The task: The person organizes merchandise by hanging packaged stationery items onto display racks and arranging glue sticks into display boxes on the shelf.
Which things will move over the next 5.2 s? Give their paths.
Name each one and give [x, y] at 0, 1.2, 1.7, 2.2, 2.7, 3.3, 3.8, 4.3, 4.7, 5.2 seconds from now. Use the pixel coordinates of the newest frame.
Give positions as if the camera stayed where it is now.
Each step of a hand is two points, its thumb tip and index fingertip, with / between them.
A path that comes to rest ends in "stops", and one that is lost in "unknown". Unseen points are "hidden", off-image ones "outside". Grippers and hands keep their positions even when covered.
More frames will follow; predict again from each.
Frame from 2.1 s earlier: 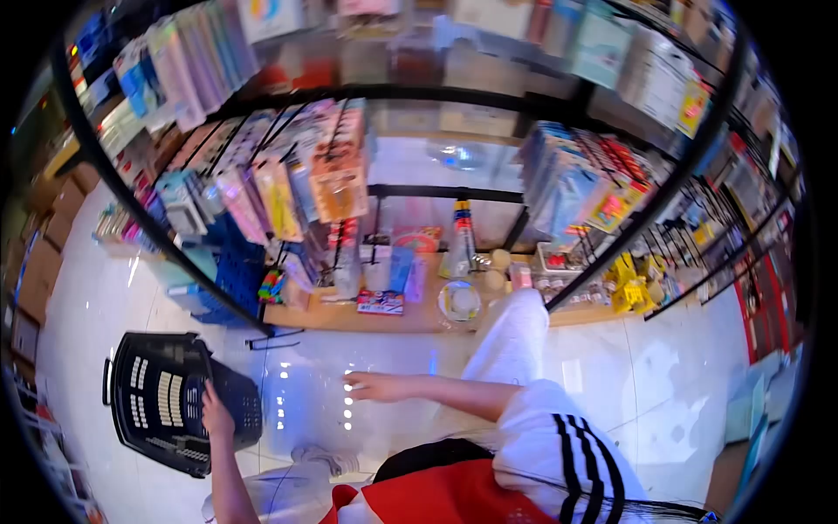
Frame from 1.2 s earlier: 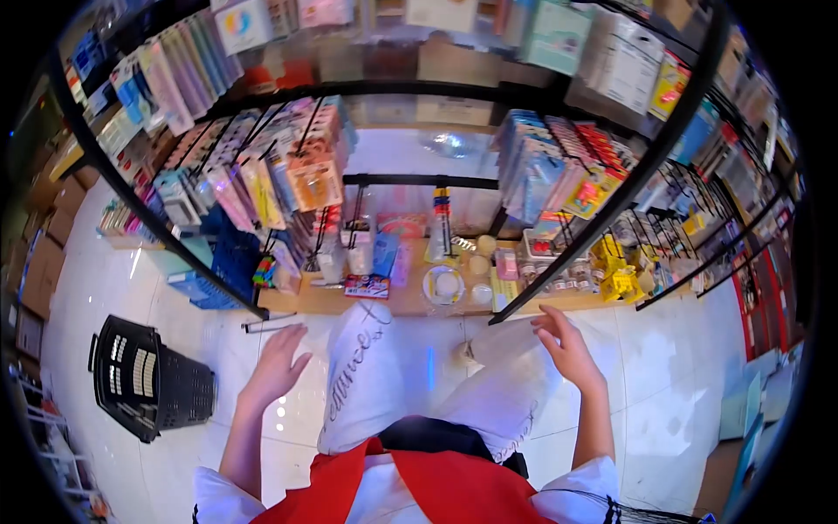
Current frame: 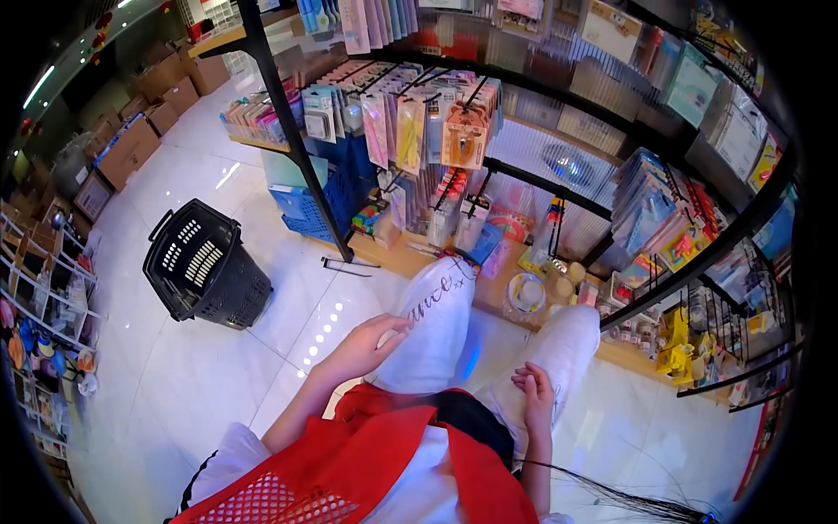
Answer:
display hook of orange and pink carded packs: [467, 126] [467, 126] [467, 126] [483, 110] [486, 125] [488, 106] [500, 110] [522, 246] [495, 275] [495, 296]
left hand: [403, 338]/[409, 328] [375, 347]/[384, 336] [436, 132]/[438, 120] [465, 109]/[466, 96] [471, 135]/[450, 103] [473, 106]/[472, 89] [500, 121]/[501, 108] [534, 290]/[542, 283] [511, 324]/[523, 318] [504, 344]/[519, 340]
right hand: [529, 376]/[527, 364] [523, 373]/[528, 362] [521, 120]/[518, 118] [477, 77]/[486, 80] [496, 73]/[496, 77] [496, 72]/[494, 67] [510, 73]/[508, 68] [529, 189]/[529, 180] [511, 226]/[510, 217] [510, 275]/[503, 276]

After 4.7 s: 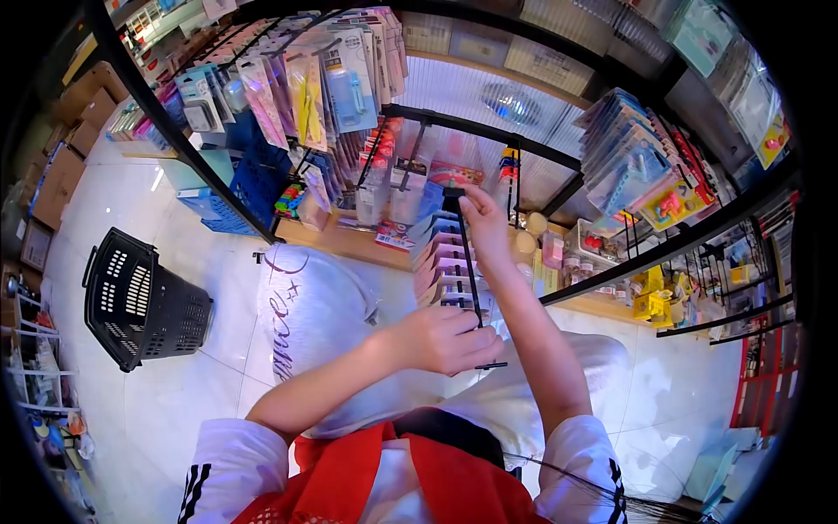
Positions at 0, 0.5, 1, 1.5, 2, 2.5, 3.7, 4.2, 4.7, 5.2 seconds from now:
display hook of orange and pink carded packs: [446, 266] [451, 289] [516, 282] [558, 211] [563, 212] [557, 214] [560, 208] stops
left hand: [476, 348]/[491, 343] [471, 362]/[489, 358] [519, 336]/[543, 335] [514, 208]/[525, 195] [520, 203]/[525, 191] [510, 181]/[514, 170] [485, 176]/[490, 166] [514, 227]/[518, 201] [506, 224]/[512, 210] [517, 223]/[511, 198]
right hand: [459, 201]/[456, 189] [465, 265]/[457, 266] [536, 266]/[530, 259] [579, 191]/[572, 192] [578, 181]/[579, 183] [575, 193]/[582, 194] [533, 198]/[530, 199] [542, 208]/[525, 210] [540, 213]/[527, 217] [535, 193]/[525, 197]

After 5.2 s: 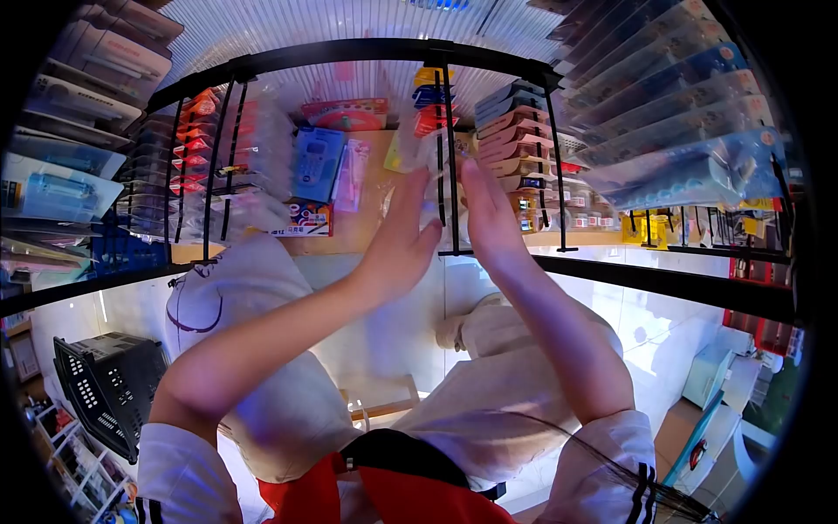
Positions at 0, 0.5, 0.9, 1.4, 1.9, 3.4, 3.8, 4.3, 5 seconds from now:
display hook of clear packs with black and pink labels: [251, 166] [251, 166] [251, 166] [251, 166] [251, 166] [336, 148] [328, 159] [329, 159] [330, 153]
left hand: [437, 226]/[423, 171] [444, 181]/[424, 140] [433, 132]/[435, 118] [416, 111]/[440, 118] [235, 290]/[248, 285] [254, 169]/[268, 144] [275, 207]/[326, 186] [261, 188]/[306, 157] [256, 176]/[302, 152]
right hand: [466, 166]/[449, 165] [473, 147]/[451, 148] [468, 125]/[451, 123] [475, 104]/[454, 107] [235, 202]/[252, 199] [374, 160]/[377, 153] [359, 213]/[359, 181] [361, 194]/[362, 169] [346, 205]/[347, 177]

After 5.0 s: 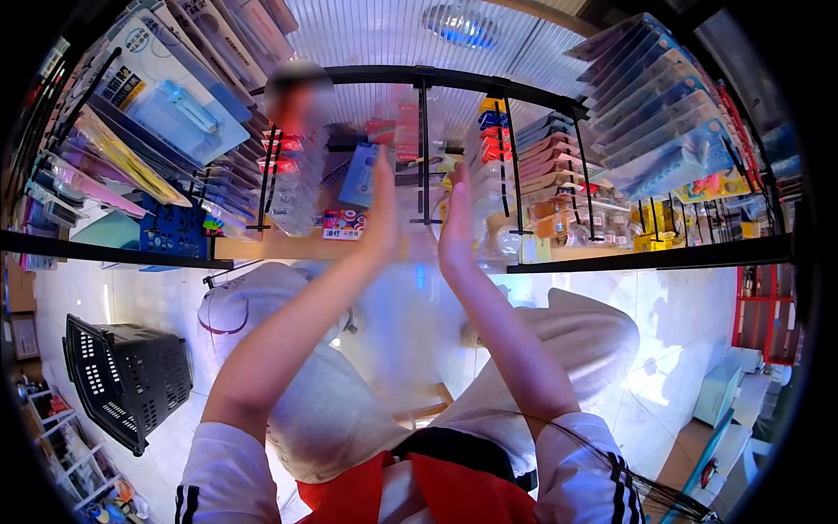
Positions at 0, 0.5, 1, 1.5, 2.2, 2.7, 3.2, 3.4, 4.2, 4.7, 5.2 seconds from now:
display hook of red-topped clear packs: [289, 155] [289, 155] [287, 151] [300, 138] [312, 134] [308, 138] [359, 97] stops
display hook of blue blister packs: [648, 111] [648, 111] [648, 111] [648, 111] [648, 111] [648, 111] [648, 111] [648, 111] [707, 89] hidden hidden
display hook of pink blister packs: hidden hidden hidden hidden hidden [714, 113] [714, 113] [714, 113] [714, 113] [714, 113] [722, 166]
left hand: [378, 156]/[399, 149] [376, 153]/[376, 136] [267, 191]/[261, 187] [284, 183]/[284, 179] [302, 192]/[298, 188] [292, 168]/[287, 146] [657, 15]/[671, 10] unknown
right hand: [442, 190]/[436, 173] [457, 167]/[454, 145] [299, 82]/[297, 76] [314, 73]/[311, 63] [325, 81]/[323, 70] [451, 91]/[469, 20] [780, 191]/[778, 168] [766, 168]/[760, 146] [767, 133]/[747, 104] unknown

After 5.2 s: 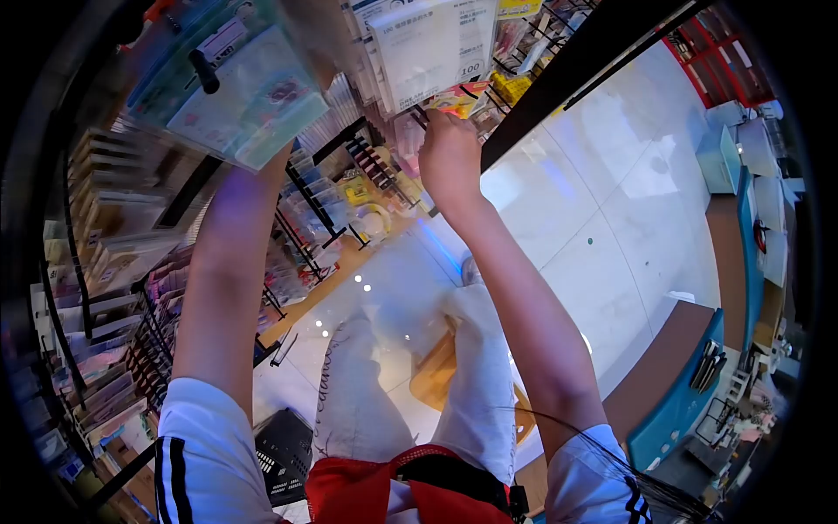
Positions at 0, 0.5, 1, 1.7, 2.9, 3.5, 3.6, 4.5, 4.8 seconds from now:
display hook of pink blister packs: [412, 135] [410, 135] [419, 140] hidden [402, 143] [402, 144] [403, 142] [382, 137] [359, 133]
left hand: [301, 76]/[299, 66] [307, 71]/[306, 62] [303, 75]/[302, 65] [289, 119]/[289, 106] [376, 151]/[375, 123] [375, 94]/[356, 86] [379, 98]/[359, 88] [382, 253]/[364, 206] [231, 389]/[225, 372]
right hand: [434, 130]/[430, 117] [434, 126]/[427, 115] [440, 134]/[429, 118] [427, 149]/[419, 140] [425, 111]/[421, 108] [389, 85]/[386, 79] [390, 85]/[383, 76] [384, 134]/[388, 106] [324, 337]/[309, 311]

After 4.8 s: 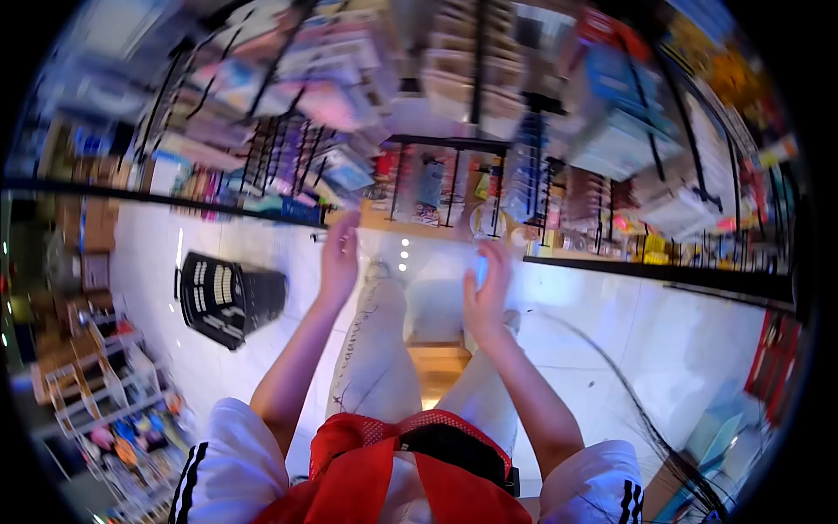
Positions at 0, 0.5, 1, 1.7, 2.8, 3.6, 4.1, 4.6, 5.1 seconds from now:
display hook of white cards with light blue tools: [348, 160] [348, 160] [364, 143] [448, 165] [444, 168] [442, 162] [441, 158] [450, 155] [401, 160]
left hand: [353, 231]/[357, 216] [293, 271]/[301, 263] [297, 337]/[306, 334] [349, 308]/[359, 306] [397, 169]/[412, 157] [413, 163]/[414, 141] [404, 131]/[421, 122] [426, 120]/[442, 119] [325, 200]/[340, 194]
right hand: [471, 268]/[482, 245] [313, 155]/[317, 163] [348, 160]/[347, 159] [433, 161]/[430, 169] [471, 169]/[472, 162] [473, 164]/[482, 152] [471, 149]/[478, 139] [468, 124]/[465, 124] [424, 166]/[426, 158]

